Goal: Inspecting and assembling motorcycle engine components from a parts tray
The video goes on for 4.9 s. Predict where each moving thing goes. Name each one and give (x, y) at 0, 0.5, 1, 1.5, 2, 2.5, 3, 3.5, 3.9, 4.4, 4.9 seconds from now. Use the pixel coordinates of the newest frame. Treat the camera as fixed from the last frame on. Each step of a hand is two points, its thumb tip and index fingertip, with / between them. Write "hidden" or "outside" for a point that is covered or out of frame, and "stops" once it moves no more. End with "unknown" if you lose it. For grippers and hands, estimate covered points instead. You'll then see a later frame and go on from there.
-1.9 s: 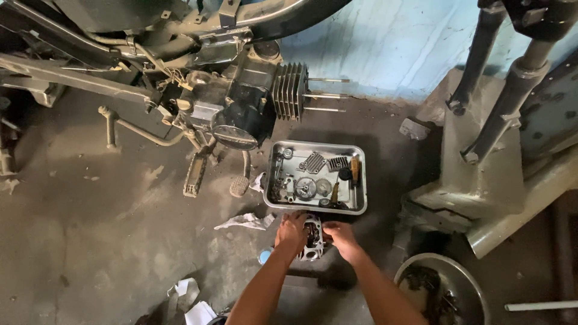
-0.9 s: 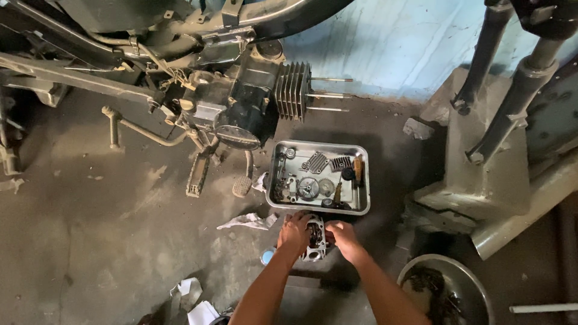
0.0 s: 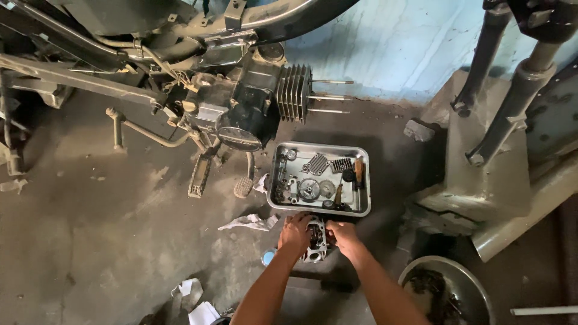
left hand: (312, 234)/(311, 218) (312, 235)/(312, 219) (311, 234)/(311, 218) (310, 231)/(314, 217) (313, 238)/(312, 218) (311, 238)/(325, 225) stops

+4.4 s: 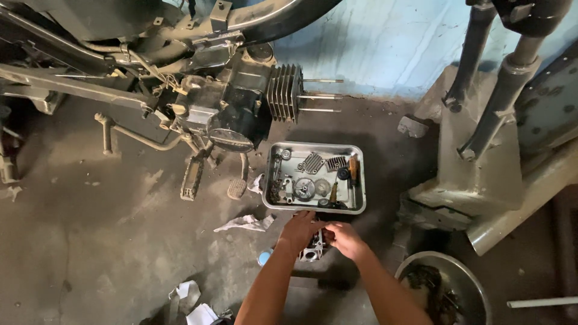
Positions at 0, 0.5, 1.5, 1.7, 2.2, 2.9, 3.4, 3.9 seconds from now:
left hand: (314, 228)/(323, 226) (313, 228)/(323, 226) (311, 241)/(313, 216) stops

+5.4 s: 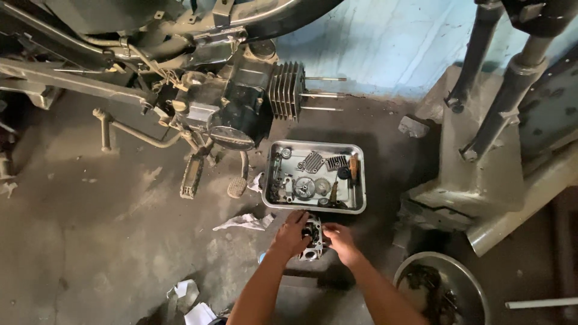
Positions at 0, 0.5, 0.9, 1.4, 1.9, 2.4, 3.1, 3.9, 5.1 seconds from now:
small steel pin: hidden hidden hidden hidden hidden (338, 239) (326, 247) (324, 240) hidden
left hand: (310, 239)/(308, 214) (310, 240)/(308, 213) (311, 240)/(307, 213) (314, 253)/(307, 212) (314, 255)/(308, 213) (306, 245)/(308, 218) (316, 244)/(308, 246) (318, 244)/(313, 240) (314, 231)/(308, 230)
right hand: (320, 227)/(323, 226) (325, 225)/(325, 224) (325, 224)/(325, 224) (324, 225)/(324, 223) (325, 226)/(323, 225) (336, 234)/(338, 237) (332, 246)/(330, 249) (333, 239)/(328, 239) (336, 206)/(341, 198)

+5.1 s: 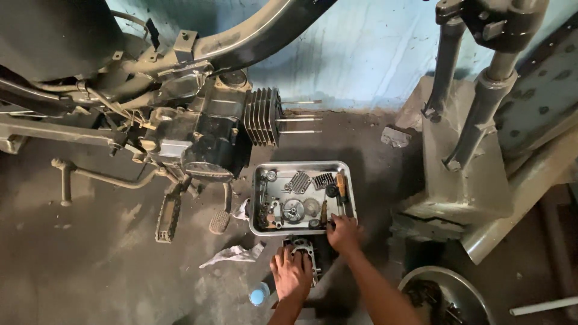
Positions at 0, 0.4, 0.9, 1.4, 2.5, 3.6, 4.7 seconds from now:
left hand: (307, 257)/(300, 256) (307, 256)/(301, 255) (305, 257)/(302, 255) (299, 241)/(302, 235) (299, 271)/(300, 259) (302, 284)/(300, 254) (300, 287)/(301, 264)
right hand: (328, 226)/(332, 216) (330, 226)/(333, 223) (336, 230)/(339, 230) (310, 251)/(315, 244) (306, 257)/(303, 251) (307, 252)/(307, 246) (319, 261)/(317, 263)

